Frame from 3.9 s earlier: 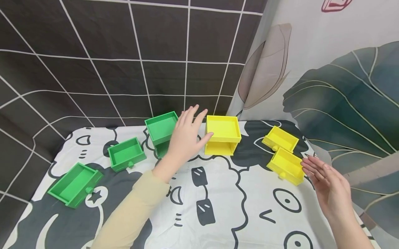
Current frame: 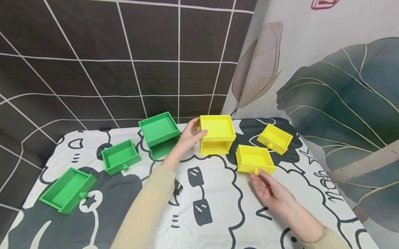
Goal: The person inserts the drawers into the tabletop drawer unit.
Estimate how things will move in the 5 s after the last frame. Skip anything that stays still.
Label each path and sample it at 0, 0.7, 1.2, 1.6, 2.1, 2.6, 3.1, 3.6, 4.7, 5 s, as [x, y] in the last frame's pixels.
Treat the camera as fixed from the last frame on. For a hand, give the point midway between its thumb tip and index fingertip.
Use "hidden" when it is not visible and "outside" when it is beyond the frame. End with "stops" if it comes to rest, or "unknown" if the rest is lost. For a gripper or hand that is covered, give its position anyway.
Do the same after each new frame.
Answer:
yellow plastic drawer: [255, 158] [235, 158] [224, 157] [220, 155] [221, 154] [220, 153] [221, 153] [221, 154] [220, 150] [219, 148]
right hand: [262, 171] [242, 170] [231, 169] [226, 167] [227, 165] [226, 164] [228, 163] [228, 165] [225, 158] [222, 155]

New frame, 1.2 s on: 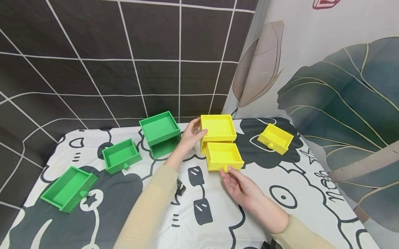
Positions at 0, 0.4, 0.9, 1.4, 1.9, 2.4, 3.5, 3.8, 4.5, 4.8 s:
yellow plastic drawer: [224, 156] [220, 155] [221, 153] [221, 153] [222, 153] [221, 154] [220, 150] [219, 147] [218, 143] [218, 144]
right hand: [231, 169] [227, 166] [227, 164] [227, 164] [229, 163] [229, 164] [225, 158] [223, 154] [222, 145] [222, 145]

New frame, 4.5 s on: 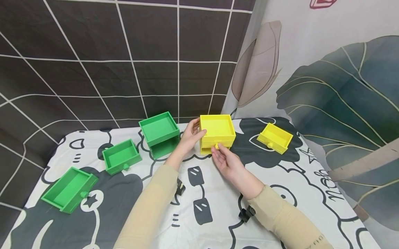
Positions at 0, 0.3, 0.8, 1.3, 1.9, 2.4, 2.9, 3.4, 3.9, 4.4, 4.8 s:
right hand: [221, 145] [221, 145] [225, 148] [236, 149] [251, 148] [261, 147] [267, 146] [271, 145] [273, 144] [274, 143] [273, 141]

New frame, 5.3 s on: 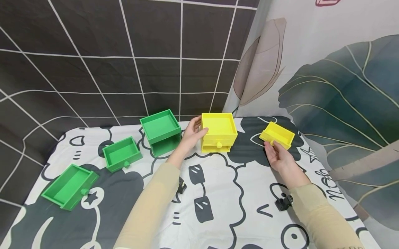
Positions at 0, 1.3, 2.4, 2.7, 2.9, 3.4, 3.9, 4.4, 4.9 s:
yellow plastic drawer: [277, 136] [268, 140] [254, 149] [252, 151] [251, 153] [249, 158] [242, 162] [233, 162] [224, 160]
right hand: [276, 141] [270, 148] [258, 158] [257, 162] [257, 164] [255, 170] [247, 174] [239, 175] [229, 173]

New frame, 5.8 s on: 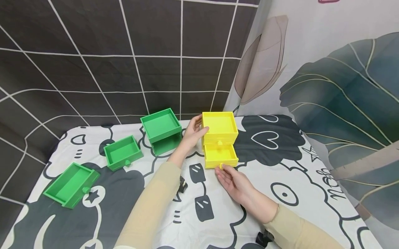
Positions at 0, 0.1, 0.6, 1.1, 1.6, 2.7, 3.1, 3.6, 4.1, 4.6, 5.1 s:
yellow plastic drawer: [221, 155] [220, 155] [217, 154] [219, 153] [218, 149] [215, 147] [221, 146] stops
left hand: [207, 120] [207, 121] [207, 121] [207, 120] [207, 120] [206, 120] [205, 127] [192, 147] [167, 168] [136, 171] [127, 164]
right hand: [224, 167] [224, 166] [219, 164] [220, 165] [221, 155] [221, 151] [223, 153] [220, 153] [209, 148] [196, 131] [186, 117]

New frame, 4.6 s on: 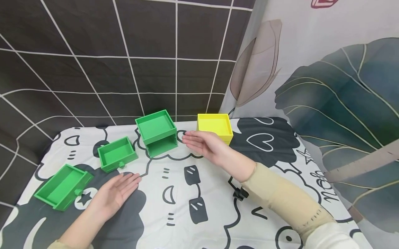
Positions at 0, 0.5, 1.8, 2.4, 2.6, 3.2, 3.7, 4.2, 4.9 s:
green plastic drawer: [118, 154] [118, 154] [118, 153] [117, 154] [115, 154] [108, 159] [110, 166] [132, 169] [153, 162]
left hand: [130, 173] [121, 166] [127, 163] [125, 162] [121, 162] [114, 171] [113, 182] [135, 185] [158, 178]
right hand: [191, 133] [181, 119] [167, 115] [167, 118] [167, 120] [169, 122] stops

